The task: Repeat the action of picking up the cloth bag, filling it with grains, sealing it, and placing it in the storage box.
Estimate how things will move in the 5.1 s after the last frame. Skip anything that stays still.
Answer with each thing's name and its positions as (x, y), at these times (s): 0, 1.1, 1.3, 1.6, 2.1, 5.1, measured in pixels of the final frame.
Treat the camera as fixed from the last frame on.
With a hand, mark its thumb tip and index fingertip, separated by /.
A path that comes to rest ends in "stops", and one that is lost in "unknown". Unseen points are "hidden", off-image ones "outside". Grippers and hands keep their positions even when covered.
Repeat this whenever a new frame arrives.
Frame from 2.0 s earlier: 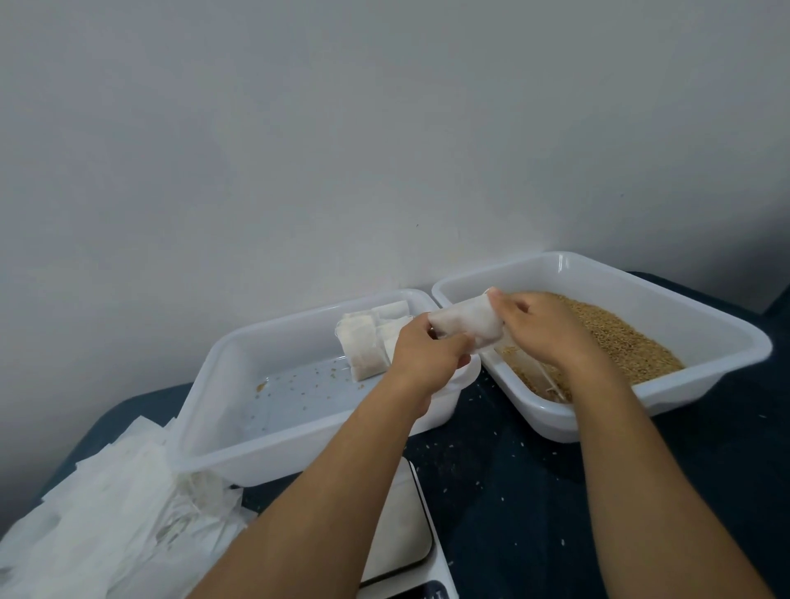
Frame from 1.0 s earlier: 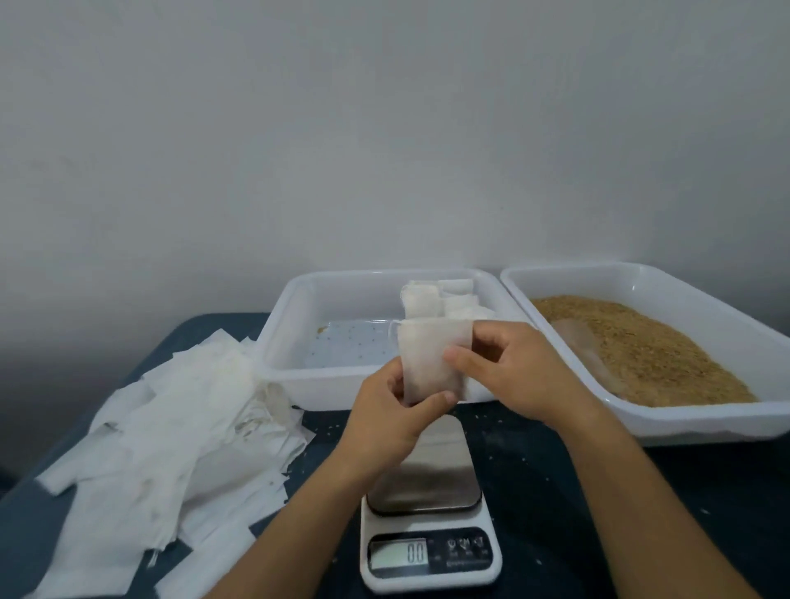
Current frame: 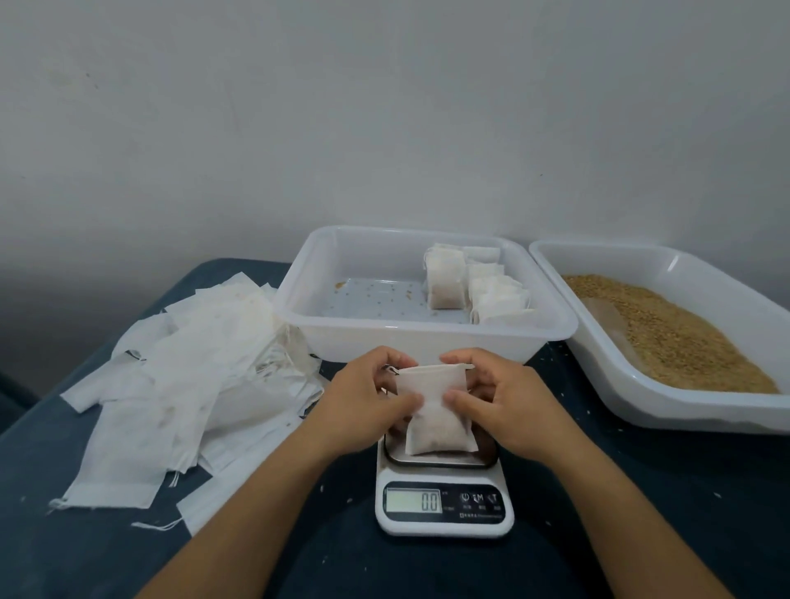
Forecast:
white cloth drawstring bag: (437, 409) (444, 283) stops
left hand: (418, 397)/(415, 370) (368, 376)/(370, 374) stops
right hand: (446, 395)/(439, 359) (471, 358)/(463, 374) (447, 363)/(448, 382) (449, 358)/(449, 369) (460, 357)/(456, 375) (230, 364)/(225, 372)

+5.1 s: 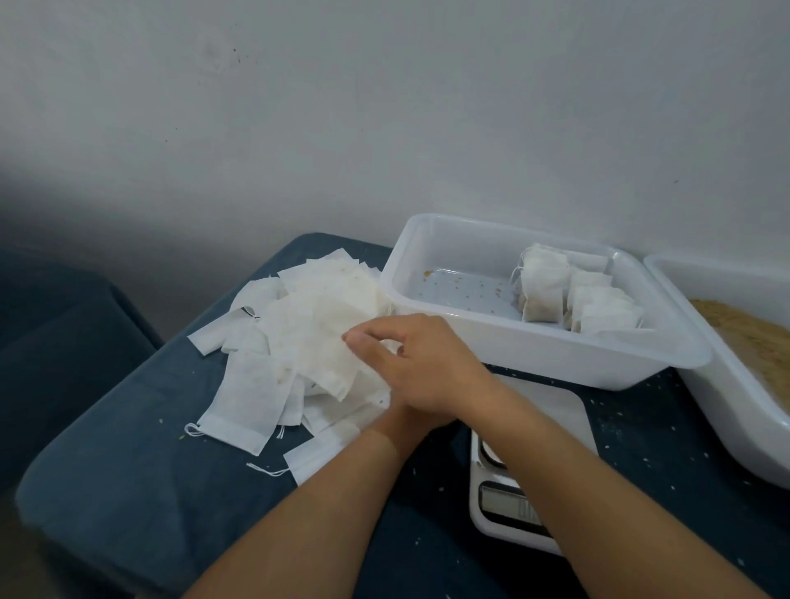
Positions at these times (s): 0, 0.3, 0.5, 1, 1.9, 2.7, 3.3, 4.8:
white cloth drawstring bag: (331, 352) (476, 339) (528, 347) (541, 342) (536, 377) (527, 381) (524, 434) (631, 413)
right hand: (352, 335)/(343, 342) (516, 310)/(500, 329) (559, 336)/(550, 348) (572, 353)/(567, 344) (553, 365)/(544, 379) (544, 397)/(534, 385) (527, 426)/(548, 421) (671, 342)/(639, 359)

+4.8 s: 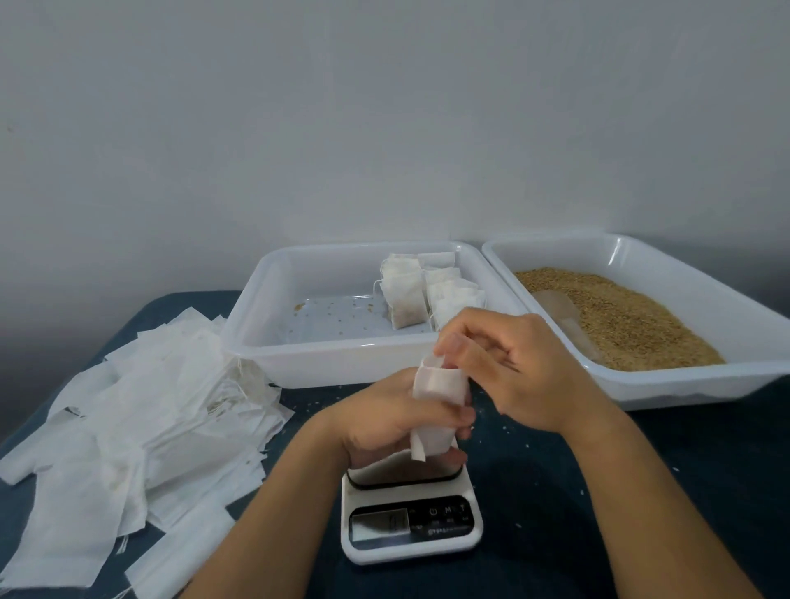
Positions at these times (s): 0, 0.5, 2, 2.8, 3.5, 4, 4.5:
white cloth drawstring bag: (438, 405) (458, 405) (418, 375) (372, 374) (376, 381) (377, 380) (368, 372)
clear plastic scoop: (567, 317) (560, 312) (558, 263) (442, 336) (437, 351) (433, 338) (423, 315)
left hand: (476, 425)/(479, 409) (499, 424)/(483, 402) (450, 388)/(440, 377) (397, 378)/(385, 369) (400, 387)/(383, 374) (404, 382)/(389, 367) (391, 373)/(378, 367)
right hand: (442, 335)/(438, 352) (567, 326)/(581, 333) (578, 272)/(587, 301) (503, 331)/(503, 328) (483, 333)/(490, 321) (476, 315)/(479, 296) (475, 311)/(467, 277)

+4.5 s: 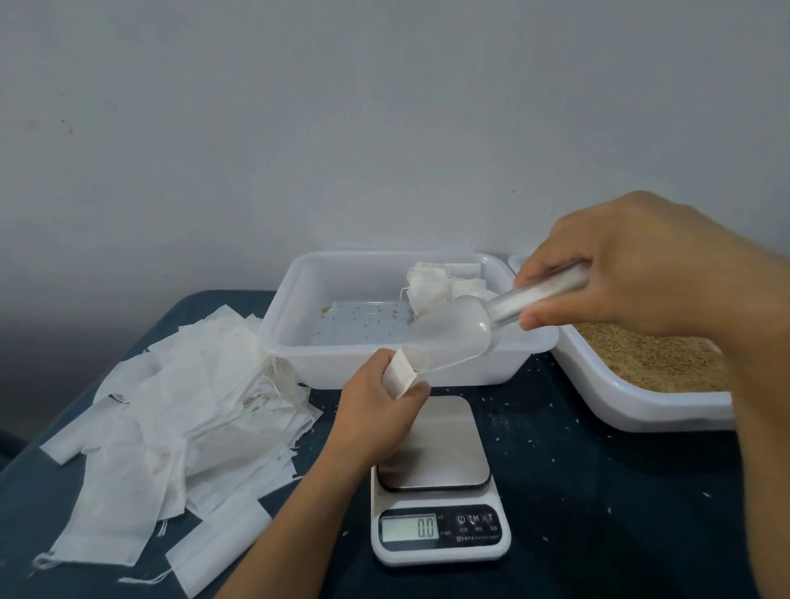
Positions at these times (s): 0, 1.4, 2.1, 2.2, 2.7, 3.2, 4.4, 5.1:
white cloth drawstring bag: (400, 377) (405, 374) (391, 369) (392, 369) (402, 382) (402, 381) (387, 374) (407, 410)
clear plastic scoop: (469, 325) (589, 305) (475, 321) (474, 335) (461, 348) (461, 348) (605, 339) (598, 337)
left hand: (422, 380)/(410, 372) (427, 383)/(425, 375) (407, 379)/(397, 374) (408, 379)/(396, 374) (419, 385)/(411, 369) (418, 383)/(411, 368) (393, 353)/(418, 343) (439, 383)/(456, 380)
right hand: (522, 323)/(511, 290) (599, 301)/(615, 319) (550, 327)/(537, 311) (554, 334)/(540, 315) (533, 331)/(515, 305) (534, 337)/(518, 307) (605, 335)/(617, 329) (430, 370)/(426, 368)

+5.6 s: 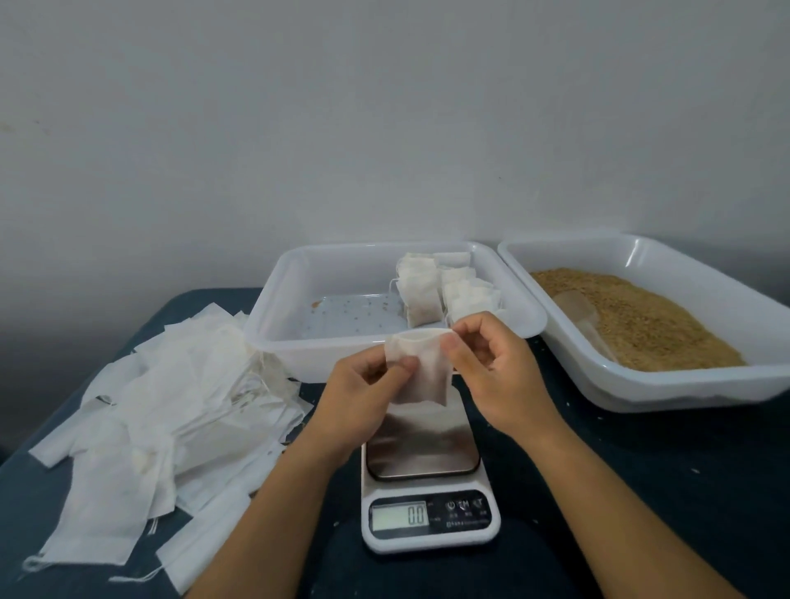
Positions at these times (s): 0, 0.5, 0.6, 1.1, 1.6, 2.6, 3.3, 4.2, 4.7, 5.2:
white cloth drawstring bag: (420, 367) (420, 374) (420, 377) (427, 356) (435, 343) (555, 260) (559, 267) (547, 258) (481, 303) (422, 349)
left hand: (413, 354)/(424, 349) (410, 367)/(415, 358) (410, 370)/(413, 364) (433, 381)/(428, 362) (444, 369)/(442, 358) (555, 283)/(547, 279) (558, 285)/(551, 277) (555, 281)/(548, 274) (504, 340)/(496, 319) (431, 373)/(421, 339)
right hand: (444, 336)/(445, 338) (434, 361)/(438, 362) (434, 362)/(437, 360) (446, 341)/(448, 345) (450, 324)/(454, 327) (577, 247)/(566, 272) (589, 244)/(601, 288) (578, 233)/(569, 243) (487, 267)/(486, 229) (444, 332)/(454, 350)

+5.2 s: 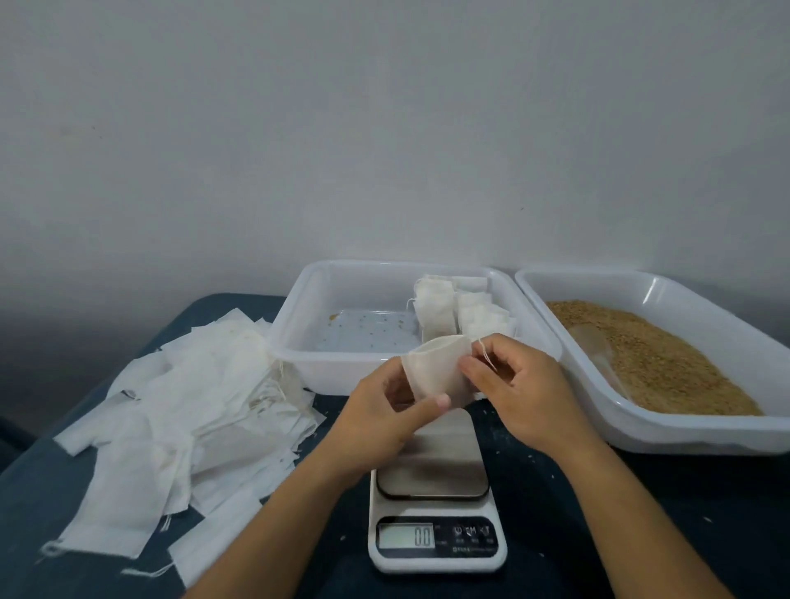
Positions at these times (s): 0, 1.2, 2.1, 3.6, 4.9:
white cloth drawstring bag: (438, 372) (431, 423) (431, 434) (430, 404) (580, 297)
left hand: (447, 397)/(438, 362) (412, 412)/(411, 395) (357, 404)/(359, 397) (425, 379)/(416, 359) (585, 304)/(562, 280)
right hand: (462, 358)/(471, 376) (453, 403)/(461, 409) (483, 401)/(480, 406) (437, 368)/(436, 371) (598, 285)/(586, 305)

